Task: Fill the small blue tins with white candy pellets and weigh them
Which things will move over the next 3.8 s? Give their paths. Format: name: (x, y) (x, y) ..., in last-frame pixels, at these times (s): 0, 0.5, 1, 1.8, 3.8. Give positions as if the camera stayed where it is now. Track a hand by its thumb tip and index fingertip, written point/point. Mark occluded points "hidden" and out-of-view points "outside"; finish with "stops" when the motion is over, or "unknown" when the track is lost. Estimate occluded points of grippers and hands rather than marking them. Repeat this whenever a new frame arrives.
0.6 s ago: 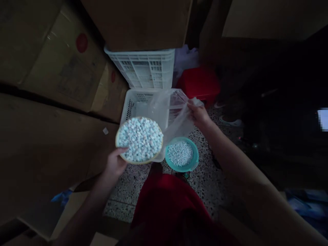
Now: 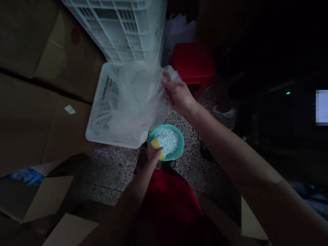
small yellow bowl: (157, 147) (158, 147) (160, 147) (119, 97) hidden
large clear plastic bag: (137, 103) (140, 105) (132, 106) (108, 89) (109, 75)
right hand: (162, 75)/(162, 74) (165, 79)/(164, 77) (166, 87)/(166, 85) (124, 80)/(136, 93) (118, 56)/(139, 52)

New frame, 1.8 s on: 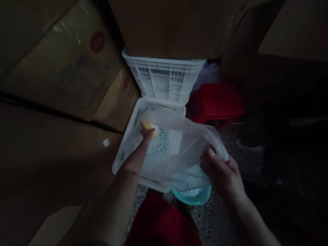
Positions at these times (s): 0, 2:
large clear plastic bag: (177, 150) (173, 131)
right hand: (207, 153)/(212, 162) (205, 130)/(214, 119)

